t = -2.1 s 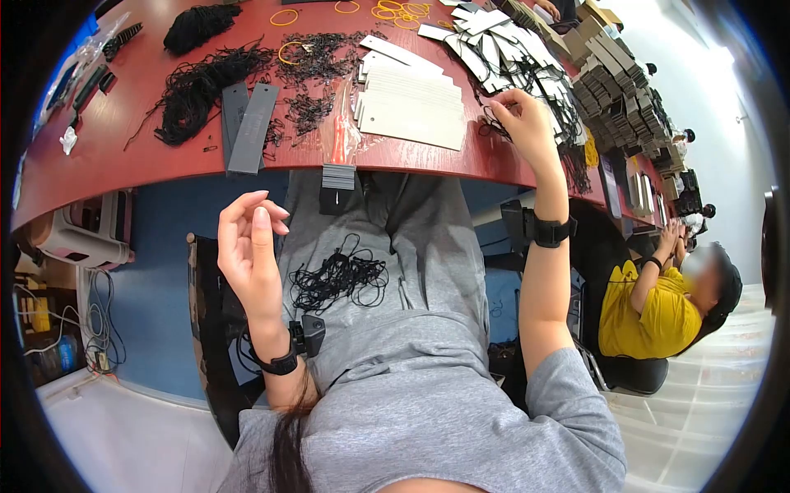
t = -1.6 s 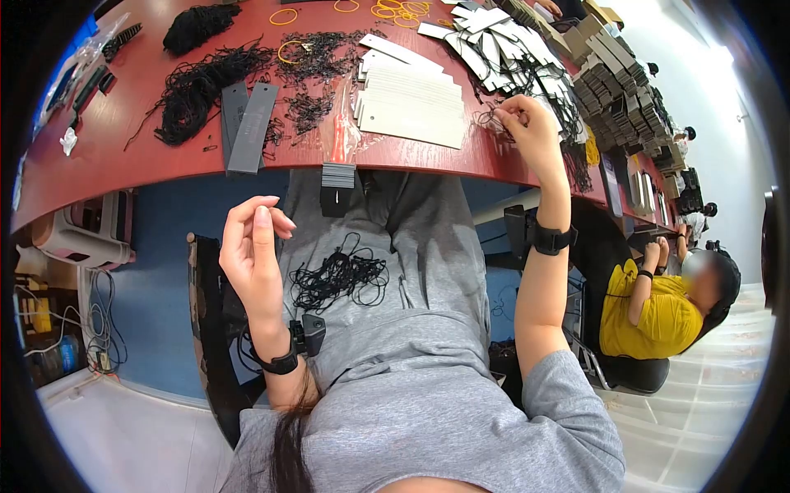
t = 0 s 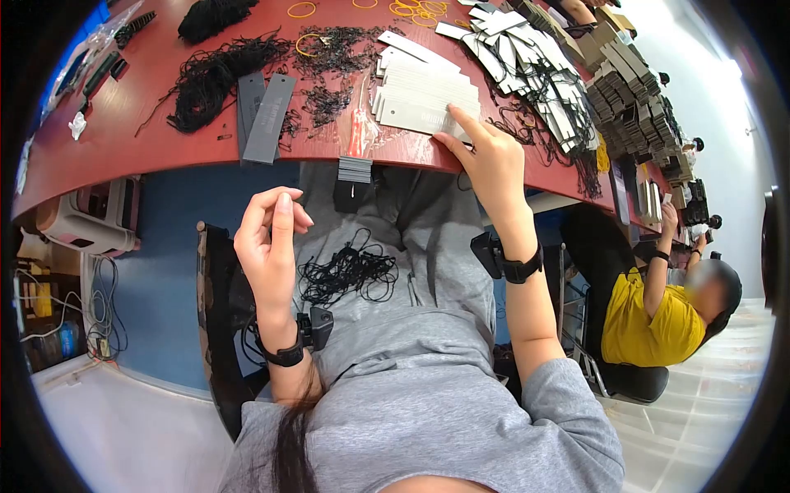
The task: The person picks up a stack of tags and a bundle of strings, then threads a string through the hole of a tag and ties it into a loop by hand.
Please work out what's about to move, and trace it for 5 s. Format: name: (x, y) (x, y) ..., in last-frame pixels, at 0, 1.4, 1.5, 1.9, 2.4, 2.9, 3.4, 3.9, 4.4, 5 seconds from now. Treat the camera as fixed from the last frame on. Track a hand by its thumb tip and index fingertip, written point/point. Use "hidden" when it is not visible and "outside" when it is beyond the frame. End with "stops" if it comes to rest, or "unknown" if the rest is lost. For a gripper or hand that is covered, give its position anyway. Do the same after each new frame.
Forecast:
beige paper tag: (422, 120) (351, 194) (351, 194) (351, 194) (351, 194) (351, 194) (350, 193) (352, 197) (353, 212) (354, 228)
black cord loop: (464, 180) (406, 239) (406, 237) (371, 243) (368, 229) (380, 233) (378, 209) (377, 214) (379, 233) (375, 233)
dark gray paper tag: (352, 196) hidden hidden hidden hidden hidden hidden (351, 185) (340, 209) (329, 235)
right hand: (442, 138)/(454, 109) (415, 191)/(397, 184) (413, 193)/(392, 184) (397, 237)/(388, 232) (362, 275)/(354, 258) (398, 252)/(400, 249) (391, 227)/(395, 234) (388, 235)/(394, 242) (384, 247)/(391, 252) (378, 240)/(380, 226)

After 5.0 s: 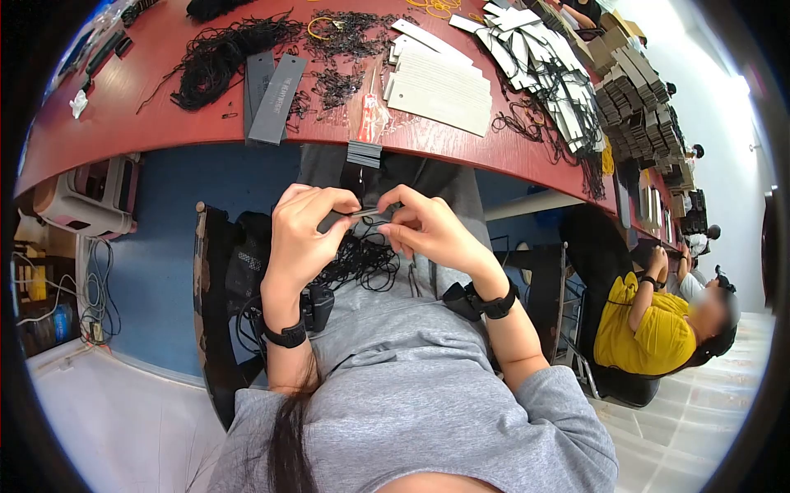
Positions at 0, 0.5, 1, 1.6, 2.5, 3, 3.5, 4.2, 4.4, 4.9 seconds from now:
beige paper tag: (360, 214) (368, 217) (377, 221) (379, 231) (387, 234) (381, 233) (390, 281) (398, 229) (387, 239) (367, 247)
black cord loop: (380, 221) hidden hidden hidden hidden hidden hidden (411, 236) (401, 248) (377, 227)
dark gray paper tag: (333, 221) (338, 223) (373, 224) (375, 228) (384, 230) (378, 231) (387, 278) (382, 221) (370, 235) (346, 235)
dark gray paper tag: hidden hidden hidden (375, 224) (374, 225) (371, 213) (357, 180) stops
left hand: (351, 218)/(351, 206) (358, 224)/(356, 211) (361, 229)/(367, 214) (364, 230)/(370, 216) (367, 238)/(372, 221) (351, 220)/(345, 184) (346, 187)/(331, 171) (405, 241)/(394, 205) (395, 247)/(393, 220) (367, 252)/(364, 228)
right hand: (384, 228)/(385, 214) (379, 221)/(381, 210) (383, 225)/(384, 220) (392, 233)/(391, 228) (398, 234)/(391, 225) (395, 235)/(394, 229) (407, 275)/(405, 270) (413, 242)/(418, 236) (402, 252)/(409, 240) (399, 222)/(379, 207)

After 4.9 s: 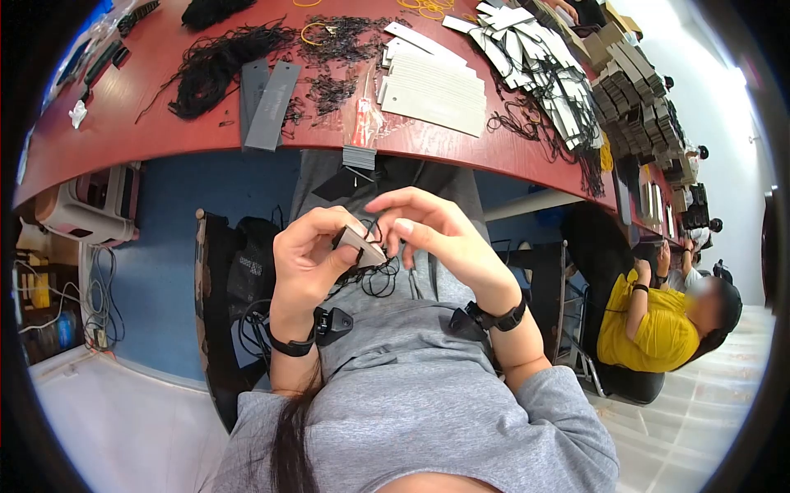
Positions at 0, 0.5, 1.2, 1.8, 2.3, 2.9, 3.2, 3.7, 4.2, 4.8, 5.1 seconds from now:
beige paper tag: (360, 250) (367, 237) (372, 228) (376, 235) (361, 242) (362, 270) (368, 253) (374, 262) (376, 260) (392, 273) (521, 119)
black cord loop: (372, 230) (419, 214) (396, 217) (415, 217) (445, 206) (411, 231) (389, 241) (409, 244) (421, 242) (423, 255) hidden
dark gray paper tag: (341, 239) (347, 229) (355, 223) (359, 230) (339, 232) hidden hidden hidden hidden hidden hidden
left hand: (362, 255)/(359, 232) (373, 237)/(367, 218) (379, 224)/(374, 207) (382, 232)/(378, 213) (367, 238)/(362, 219) (387, 244)/(394, 197) (395, 266)/(385, 209) (403, 277)/(386, 246) (402, 277)/(380, 223) (419, 272)/(348, 173) (376, 232)/(261, 153)
right hand: (393, 225)/(374, 210) (454, 204)/(439, 216) (400, 236)/(393, 192) (431, 199)/(437, 194) (519, 169)/(508, 169) (420, 227)/(418, 191) (407, 250)/(405, 230) (433, 244)/(441, 236) (435, 246)/(449, 233) (409, 262)/(425, 247) (586, 110)/(582, 114)

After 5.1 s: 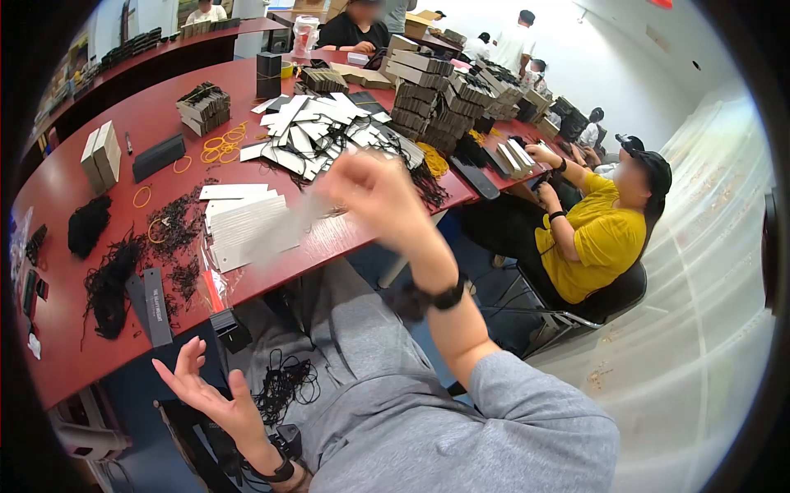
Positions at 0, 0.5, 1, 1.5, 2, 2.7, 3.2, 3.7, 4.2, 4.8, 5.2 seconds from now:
beige paper tag: (255, 245) (255, 245) (255, 245) (255, 245) (255, 245) (249, 250) (236, 222) (245, 317) (243, 347) (216, 342) (216, 342)
black cord loop: hidden hidden (312, 212) (328, 192) (330, 165) (299, 212) (279, 247) (265, 353) (286, 353) (270, 359) (282, 367)
tangle of black cords: (326, 208) (326, 208) (316, 219) (328, 213) (312, 228) stops
left hand: (240, 370)/(158, 353) (222, 358)/(180, 334) (215, 357)/(185, 335) (215, 357)/(191, 333) (218, 356)/(199, 334) (213, 356)/(199, 335) (214, 355)/(202, 336) (205, 357)/(208, 347) (225, 346)/(222, 343) (259, 350)/(246, 350) (274, 357)/(268, 357)
right hand: (322, 185)/(328, 186) (345, 177)/(356, 171) (325, 208)/(327, 202) (331, 160)/(330, 166) (331, 163)/(330, 149) (259, 258)/(257, 232) (254, 225)/(259, 216) (253, 316)/(261, 303) (257, 343)/(253, 324) (243, 326)/(236, 319) (246, 336)/(243, 331)

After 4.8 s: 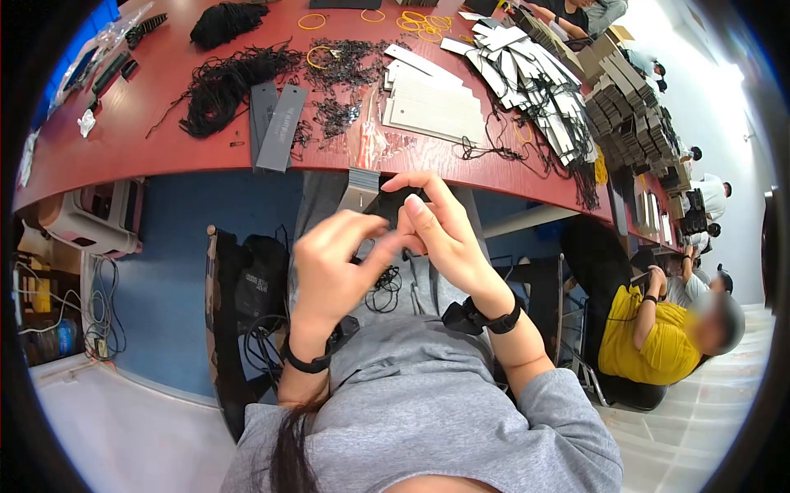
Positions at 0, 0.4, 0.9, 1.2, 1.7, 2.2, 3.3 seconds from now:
beige paper tag: (358, 198) (358, 198) (358, 198) (358, 198) (364, 206) (360, 204) (363, 268)
black cord loop: (406, 254) (412, 270) (372, 232) (377, 224) (381, 220) (383, 222) (377, 255)
left hand: (393, 237)/(376, 228) (408, 254)/(401, 250) (326, 198)/(338, 203) (347, 197)/(346, 201) (353, 201)/(344, 194) (355, 205)/(348, 198) (371, 262)/(369, 254)
right hand: (403, 202)/(391, 189) (398, 215)/(389, 207) (391, 248)/(382, 260) (396, 237)/(388, 252) (388, 238)/(392, 248) (388, 237)/(390, 246) (364, 227)/(354, 225)

